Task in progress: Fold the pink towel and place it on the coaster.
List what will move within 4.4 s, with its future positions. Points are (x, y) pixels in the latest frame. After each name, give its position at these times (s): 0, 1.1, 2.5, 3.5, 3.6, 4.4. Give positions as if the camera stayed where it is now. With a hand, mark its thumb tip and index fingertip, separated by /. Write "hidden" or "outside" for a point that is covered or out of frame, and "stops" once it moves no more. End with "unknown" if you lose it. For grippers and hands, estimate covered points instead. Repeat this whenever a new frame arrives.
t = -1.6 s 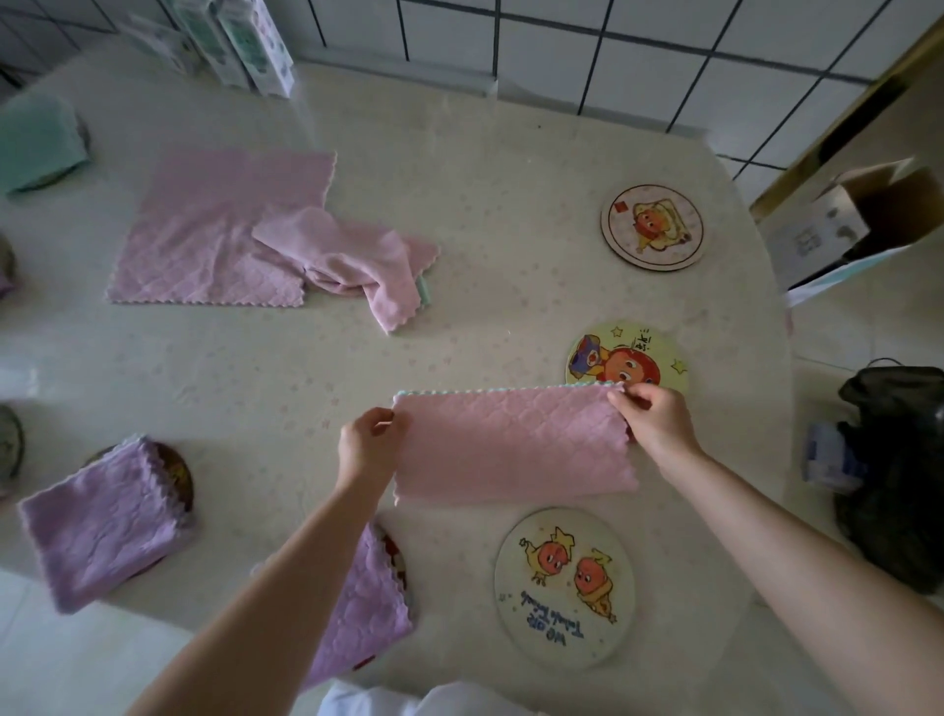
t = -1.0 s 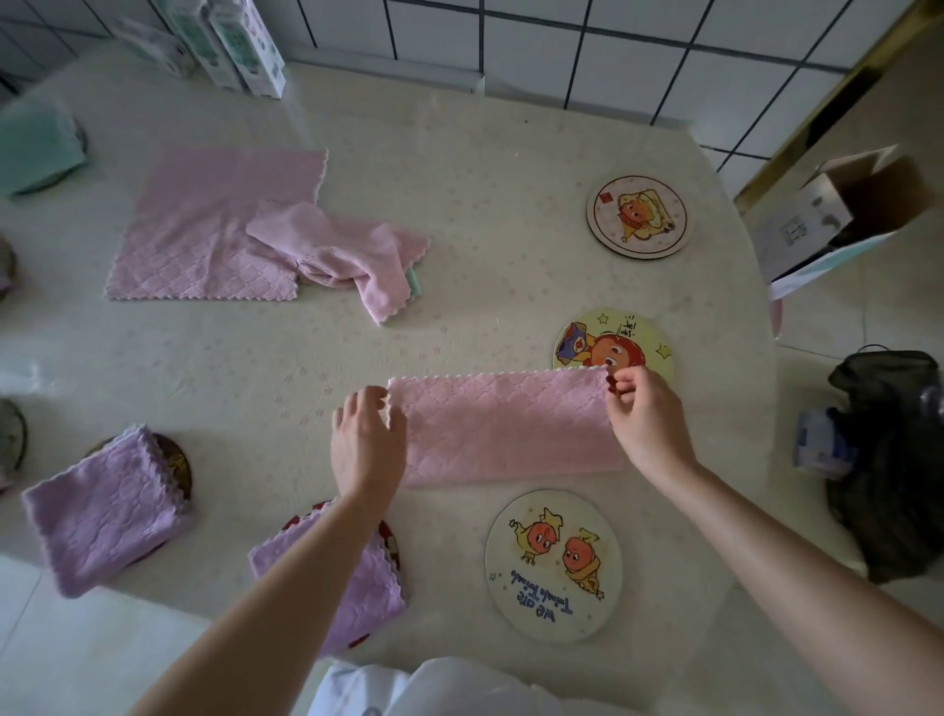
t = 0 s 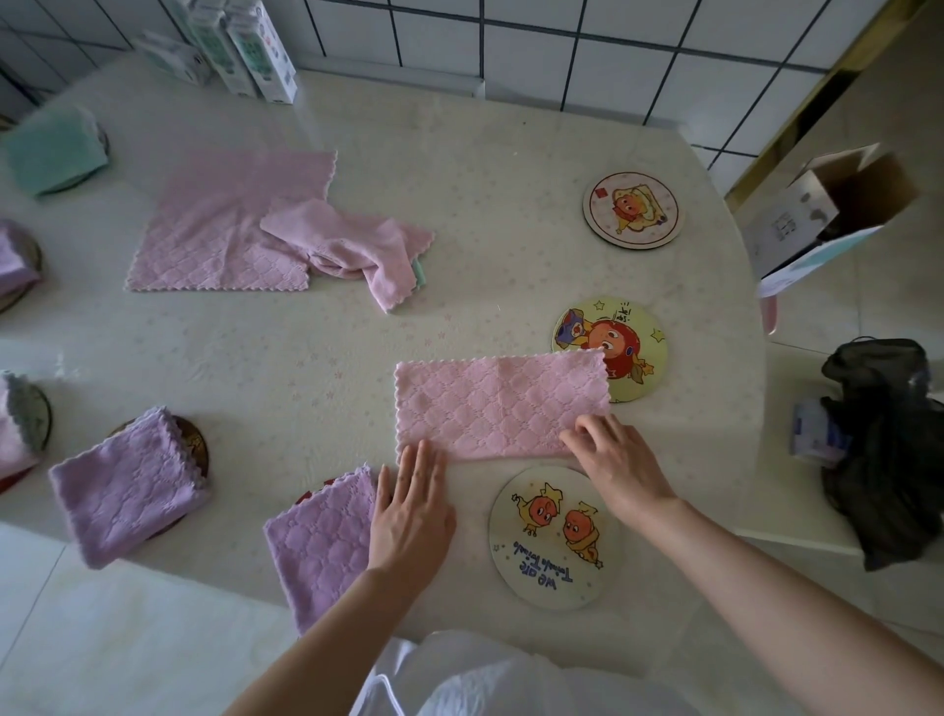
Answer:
pink and green towel: (501, 404) (498, 465) (483, 414) (486, 414) (486, 416) (496, 429)
left hand: (441, 511)/(430, 460) (454, 504)/(487, 485) (449, 426)/(442, 452) (472, 455)/(475, 408) (467, 457)/(469, 405) (460, 422)/(459, 432)
right hand: (621, 496)/(579, 451) (524, 467)/(503, 455) (523, 420)/(551, 437) (506, 441)/(545, 420) (515, 443)/(549, 423) (545, 440)/(550, 445)

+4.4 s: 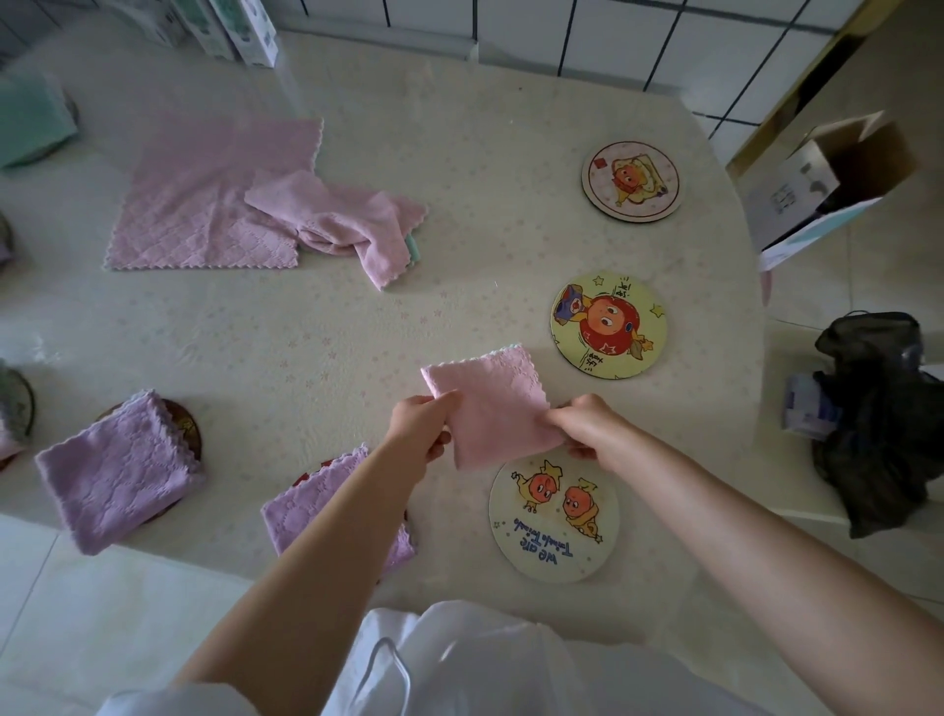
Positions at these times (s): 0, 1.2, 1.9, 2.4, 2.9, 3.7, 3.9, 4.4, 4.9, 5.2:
pink and green towel: (494, 407) (543, 497) (539, 527) stops
pink and green towel: (341, 223) (341, 223) (341, 223) (341, 223) (353, 223) (364, 166) (375, 166) (466, 93) (511, 328) (521, 361)
left hand: (458, 401)/(457, 411) (493, 517)/(487, 528) (369, 332)/(371, 330) (309, 175)/(310, 171) (320, 194)/(331, 176) (301, 189)/(302, 172) (289, 156)/(278, 149) (309, 114)/(315, 106) (423, 436)/(436, 419) (440, 468)/(443, 457)
right hand: (545, 418)/(549, 422) (610, 527)/(622, 527) (496, 334)/(492, 322) (430, 210)/(433, 200) (414, 214)/(414, 214) (413, 100)/(417, 105) (467, 67)/(465, 74) (603, 60)/(594, 53) (640, 363)/(623, 359) (655, 401)/(644, 400)

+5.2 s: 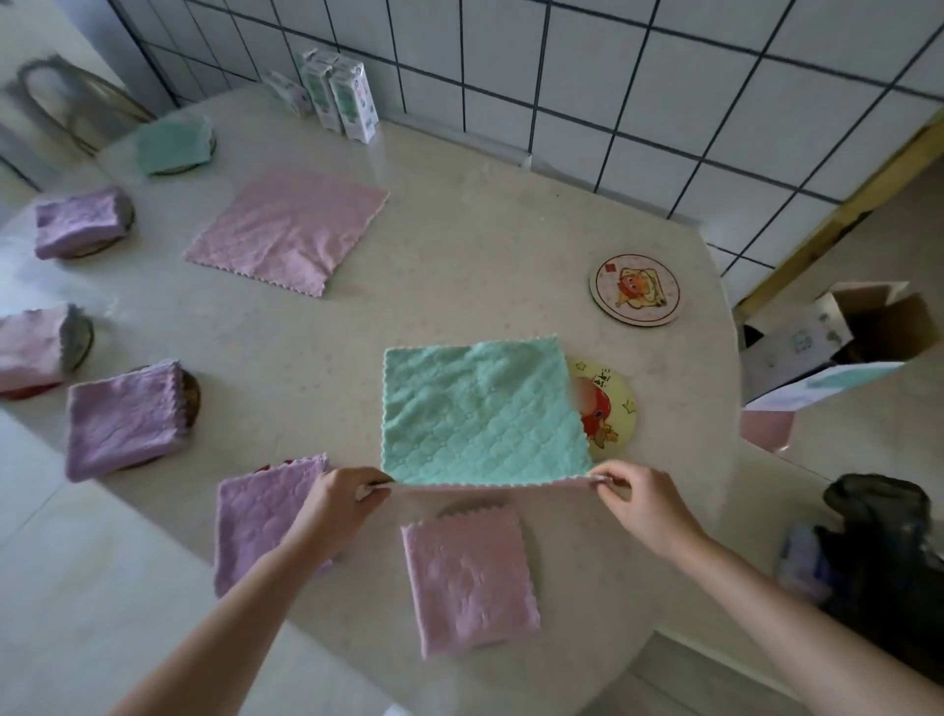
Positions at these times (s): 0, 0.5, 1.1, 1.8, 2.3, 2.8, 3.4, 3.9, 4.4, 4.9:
pink and green towel: (481, 415) (481, 399) (481, 395) (483, 387) (479, 386) (480, 387) (462, 389) (463, 454) (459, 459) (445, 419)
left hand: (381, 493)/(387, 484) (386, 402)/(389, 397) (390, 363)/(393, 372) (374, 358)/(369, 366) (459, 470)/(459, 421) (424, 465)/(415, 426) (462, 435)/(446, 380) (444, 500)/(461, 464) (416, 482)/(433, 463) (406, 420)/(408, 445)
right hand: (596, 486)/(586, 483) (574, 366)/(571, 364) (563, 343)/(559, 347) (571, 338)/(578, 335) (564, 429)/(532, 409) (590, 448)/(539, 411) (512, 442)/(481, 410) (523, 445)/(477, 420) (531, 459)/(486, 439) (475, 400)/(502, 408)

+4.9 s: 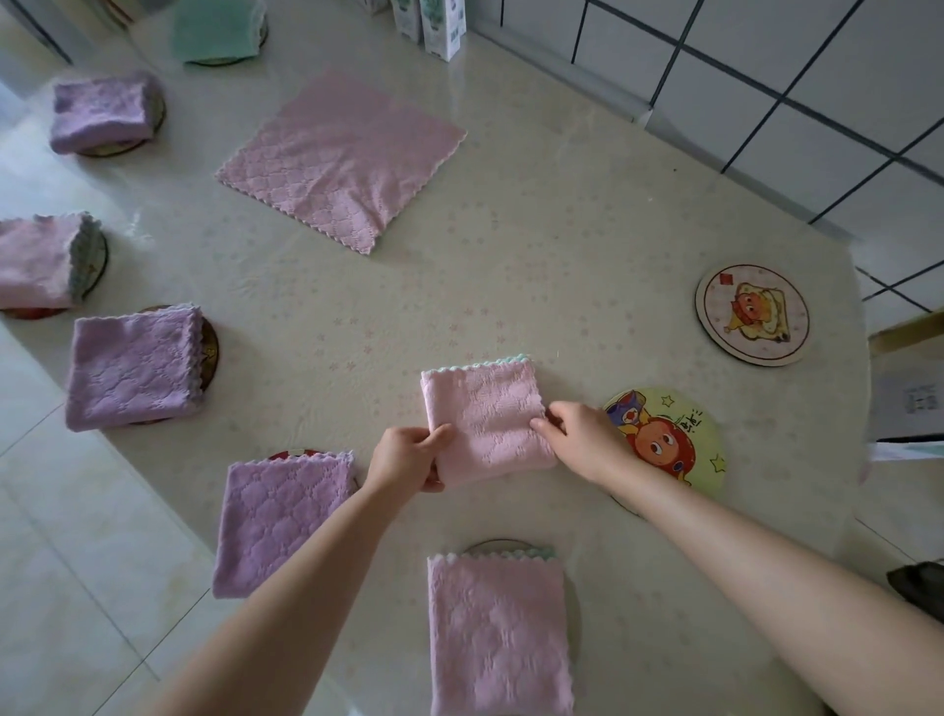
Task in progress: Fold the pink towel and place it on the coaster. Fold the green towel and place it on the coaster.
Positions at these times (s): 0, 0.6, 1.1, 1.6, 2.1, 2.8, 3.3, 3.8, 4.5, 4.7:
pink and green towel: (488, 421) (489, 422) (486, 421) (484, 430) (564, 425) (621, 453) (645, 457) stops
left hand: (449, 428)/(446, 456) (476, 453)/(451, 464) (445, 417)/(417, 380) (442, 400)/(432, 389) (537, 421)/(528, 402) (608, 416)/(597, 404) (519, 354)/(516, 342) (390, 255)/(384, 229) (344, 254)/(353, 235) (338, 223)/(340, 215)
right hand: (535, 420)/(566, 439) (519, 400)/(555, 428) (527, 432)/(557, 435) (522, 452)/(542, 464) (643, 435)/(649, 434) (722, 488)/(737, 496) (691, 365)/(686, 353) (518, 204)/(505, 194) (450, 137)/(431, 133) (466, 149)/(449, 143)

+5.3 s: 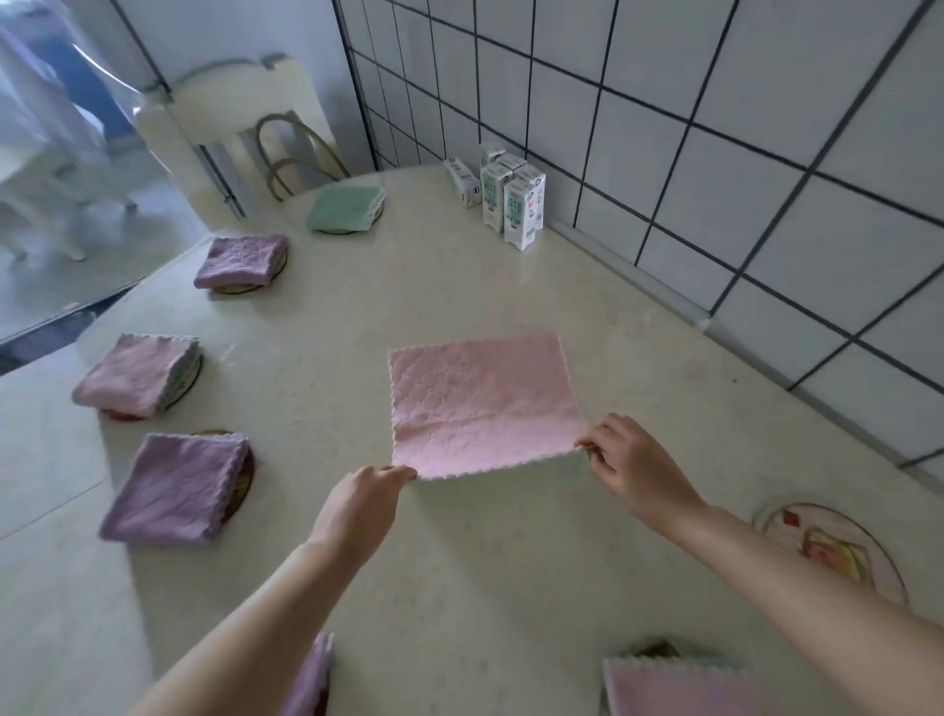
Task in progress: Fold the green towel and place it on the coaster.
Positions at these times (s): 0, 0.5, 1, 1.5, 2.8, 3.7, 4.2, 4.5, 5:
green and pink towel: (484, 406) (519, 584) (499, 607) (496, 565) (492, 567) (483, 551) (520, 667) (516, 672) (503, 594)
left hand: (378, 492)/(415, 469) outside/(420, 708) (378, 630)/(381, 615) (379, 538)/(380, 544) outside/(436, 646) (497, 665)/(475, 582) outside outside/(514, 710) (461, 580)/(470, 608)
right hand: (597, 458)/(580, 448) (677, 704)/(658, 693) (648, 609)/(627, 607) (589, 502)/(587, 501) (645, 659)/(578, 621) (587, 630)/(549, 615) (593, 692)/(544, 678) (609, 696)/(566, 687) (537, 593)/(577, 615)

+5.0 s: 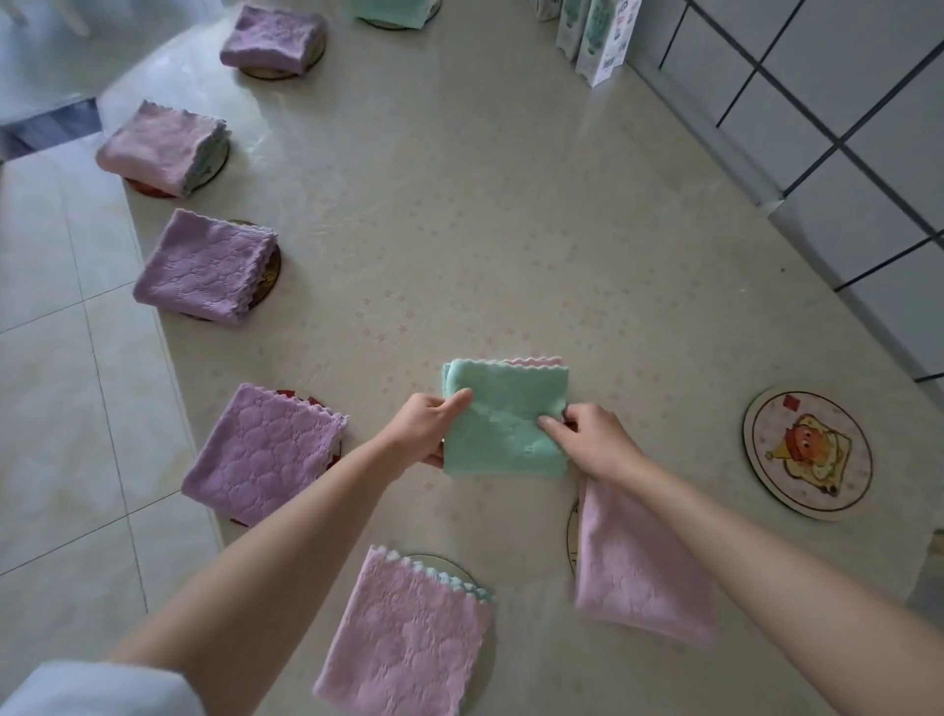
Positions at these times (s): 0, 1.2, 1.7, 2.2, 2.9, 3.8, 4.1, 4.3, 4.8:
green and pink towel: (504, 416) (496, 399) (493, 404) (522, 418) (798, 442) (807, 446) (817, 448) (823, 445) (812, 447)
left hand: (470, 392)/(473, 420) (465, 371)/(439, 369) (461, 427)/(432, 407) (493, 406)/(488, 411) (750, 413)/(744, 411) (755, 438)/(751, 438) (778, 468)/(772, 469) (764, 433)/(754, 449) (722, 421)/(726, 428)
right hand: (537, 417)/(570, 439) (536, 372)/(562, 375) (535, 442)/(564, 404) (561, 419)/(563, 436) (841, 467)/(858, 463) (877, 452)/(875, 436) (877, 439)/(871, 426) (891, 443)/(909, 431) (836, 482)/(872, 463)

